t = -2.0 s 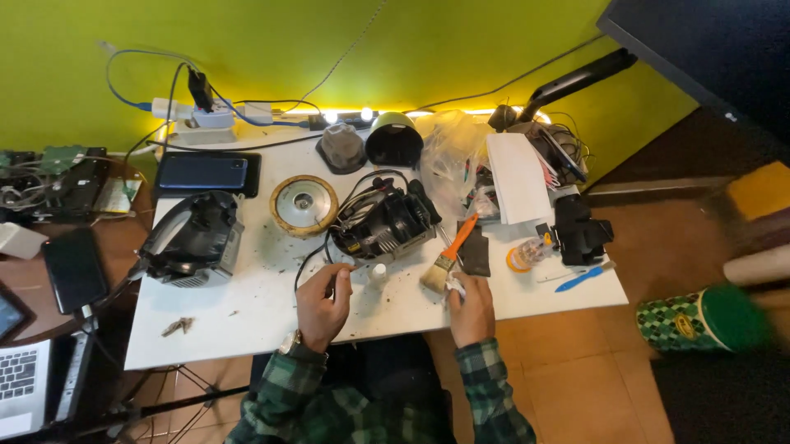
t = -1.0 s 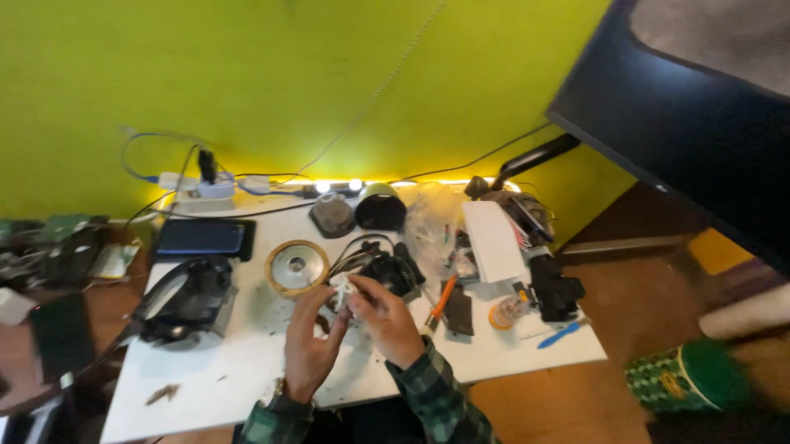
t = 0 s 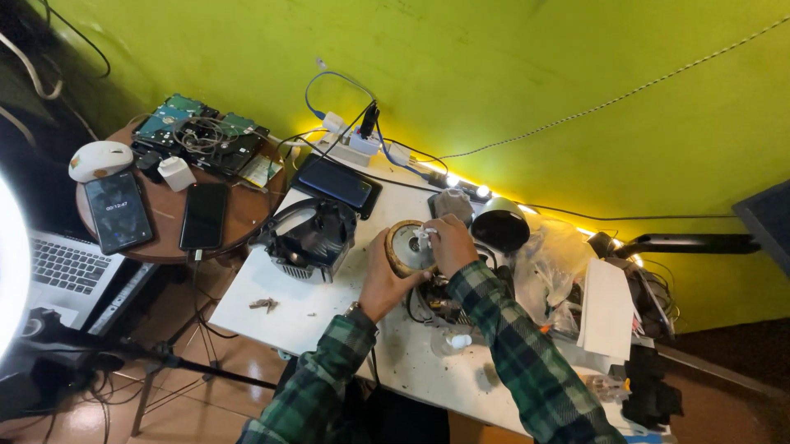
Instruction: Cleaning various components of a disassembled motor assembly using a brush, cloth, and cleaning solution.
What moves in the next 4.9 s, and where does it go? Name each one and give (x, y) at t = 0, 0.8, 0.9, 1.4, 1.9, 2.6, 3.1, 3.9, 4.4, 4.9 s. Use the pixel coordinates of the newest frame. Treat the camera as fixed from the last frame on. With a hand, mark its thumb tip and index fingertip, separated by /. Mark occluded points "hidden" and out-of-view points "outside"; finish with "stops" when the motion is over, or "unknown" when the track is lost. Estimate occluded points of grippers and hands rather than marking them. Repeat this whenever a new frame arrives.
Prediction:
crumpled white cloth: (423, 236) (393, 256) (399, 264) (433, 245) (428, 221) (415, 221) (389, 237) (383, 238) (410, 274) (386, 258)
right hand: (434, 235)/(426, 228) (394, 253)/(389, 247) (406, 263)/(400, 258) (439, 247)/(437, 238) (435, 219)/(427, 212) (422, 214)/(409, 209) (391, 230)/(391, 230) (388, 235)/(384, 232) (413, 271)/(409, 274) (387, 256)/(382, 253)

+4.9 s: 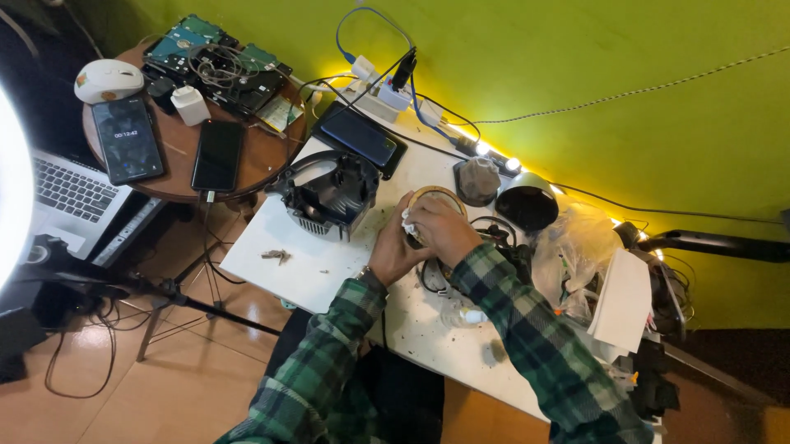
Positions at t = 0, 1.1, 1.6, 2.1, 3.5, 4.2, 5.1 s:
crumpled white cloth: (409, 223) (451, 246) (461, 238) (463, 217) (438, 190) (480, 222) (445, 252)
left hand: (446, 247)/(411, 187) (456, 248)/(417, 188) (461, 249)/(415, 188) (471, 240)/(428, 182) (468, 237)/(424, 183) (460, 256)/(418, 185) (438, 256)/(406, 189)
right hand: (410, 222)/(404, 218) (454, 268)/(452, 254) (467, 240)/(461, 235) (473, 213)/(466, 206) (447, 184)/(433, 179) (488, 224)/(483, 210) (449, 244)/(454, 252)

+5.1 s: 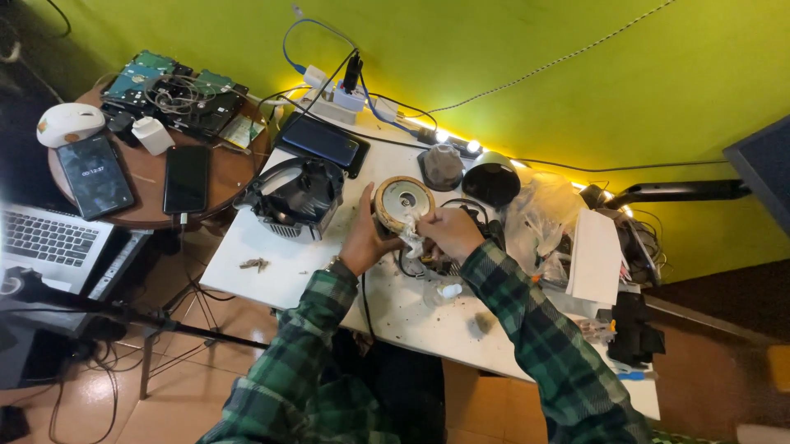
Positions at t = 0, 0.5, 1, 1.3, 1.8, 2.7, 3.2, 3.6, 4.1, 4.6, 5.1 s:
crumpled white cloth: (413, 233) (385, 233) (364, 249) (347, 255) (339, 260) hidden hidden hidden (358, 262) hidden hidden
small clear spray bottle: (447, 292) (447, 292) (447, 292) (428, 293) (434, 298) (409, 268) (411, 268) (407, 265) (390, 253) (382, 243) (421, 254)
left hand: (407, 238)/(368, 179) (389, 237)/(391, 217) (375, 244)/(373, 243) (364, 239)/(359, 248) (353, 243)/(352, 254) (348, 241)/(349, 265) stops
right hand: (416, 224)/(423, 232) (403, 228)/(400, 215) (430, 304)/(466, 281) (433, 299)/(468, 265) (443, 287)/(455, 254) (397, 261)/(419, 249) (398, 260)/(422, 250) (394, 258)/(418, 246) (380, 247)/(397, 231) (371, 236)/(386, 220) (407, 246)/(436, 235)

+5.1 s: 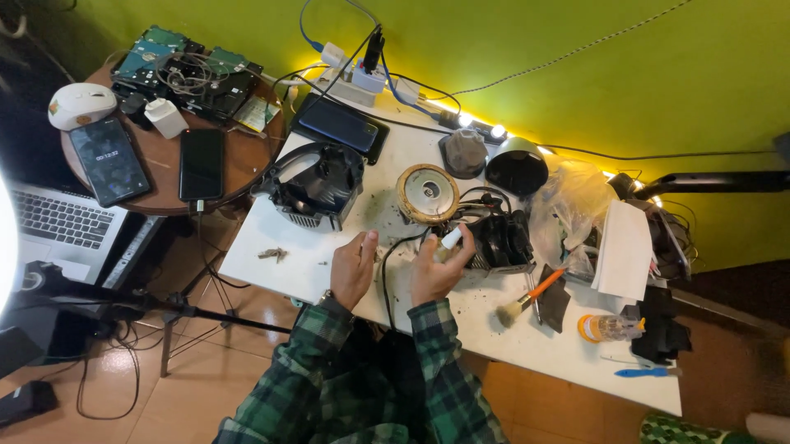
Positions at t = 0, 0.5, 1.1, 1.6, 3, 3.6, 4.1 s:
crumpled white cloth: hidden hidden (386, 236) (447, 254) (442, 201) (432, 183) (452, 200)
small clear spray bottle: (447, 245) (462, 248) (459, 278) hidden (466, 283) stops
left hand: (369, 231)/(375, 251) (371, 232)/(375, 250) (374, 234)/(385, 215) (441, 254)/(440, 241) (432, 215)/(407, 185) stops
right hand: (432, 237)/(462, 226) (456, 240)/(484, 228) (438, 268)/(485, 258) (442, 274)/(461, 255) (444, 218)/(438, 213) (431, 166)/(419, 161) (468, 197)/(448, 192)

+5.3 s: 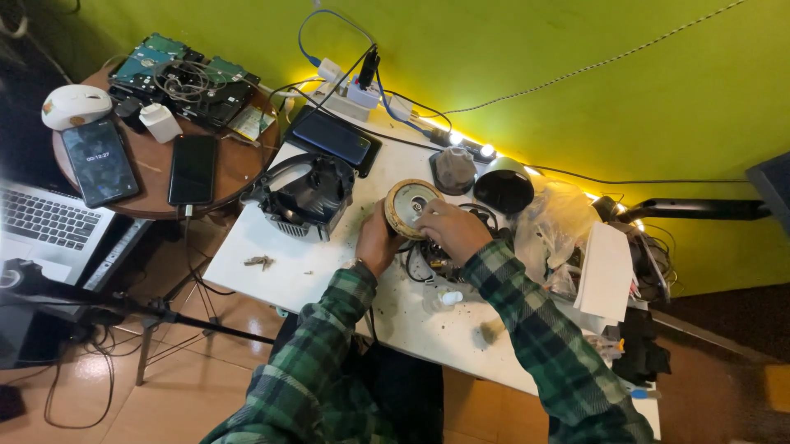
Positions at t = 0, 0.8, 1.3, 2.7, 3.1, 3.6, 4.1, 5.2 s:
crumpled white cloth: (426, 212) (455, 223) (458, 199) (450, 195) (423, 216) (404, 189) (435, 201) (438, 196)
round metal motor with tan rim: (413, 208) (416, 209) (417, 209) (408, 191) (409, 188) (422, 183) stops
left hand: (414, 231)/(394, 200) (410, 227)/(393, 199) (410, 228)/(393, 197) (414, 212)/(392, 190) (411, 213)/(389, 199) (413, 210)/(399, 196) (428, 210)/(397, 190) (429, 215)/(399, 194)
right hand: (426, 231)/(422, 229) (460, 211)/(454, 206) (456, 201)/(457, 182) (443, 198)/(446, 187) (431, 204)/(426, 196) (408, 197)/(398, 193) (446, 207)/(436, 203) (444, 207)/(434, 204)

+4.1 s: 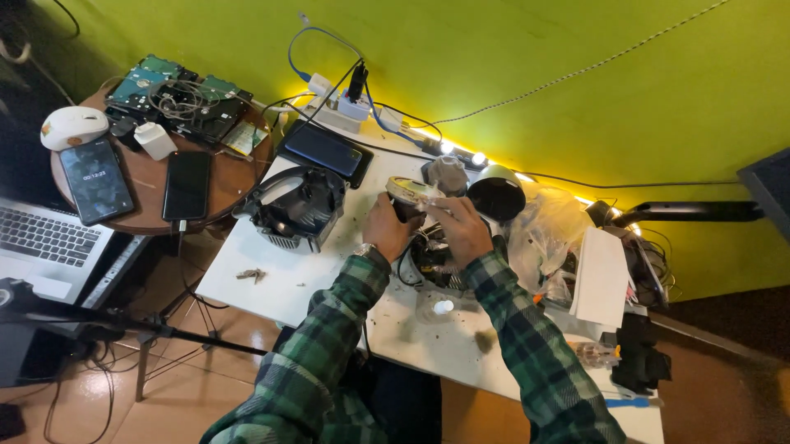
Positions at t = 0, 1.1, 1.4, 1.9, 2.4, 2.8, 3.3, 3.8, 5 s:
crumpled white cloth: (427, 210) (429, 205) (462, 206) (452, 216) (429, 232) (398, 229) (392, 208) hidden (496, 249)
round metal motor with tan rim: (412, 195) (414, 197) (412, 199) (403, 205) (401, 206) (418, 207) (407, 226) (418, 221) (408, 221)
left hand: (422, 219)/(390, 200) (422, 224)/(393, 204) (426, 226)/(389, 208) (410, 228)/(382, 204) (408, 229)/(378, 202) (408, 241)/(394, 212) (412, 246)/(398, 205) (420, 250)/(405, 212) (411, 242)/(380, 200)
right hand: (438, 216)/(428, 212) (436, 216)/(425, 213) (471, 215)/(461, 201) (457, 222)/(451, 209) (431, 230)/(432, 220) (410, 234)/(402, 231) (399, 206)/(391, 203) (409, 186)/(412, 181) (501, 249)/(510, 238)

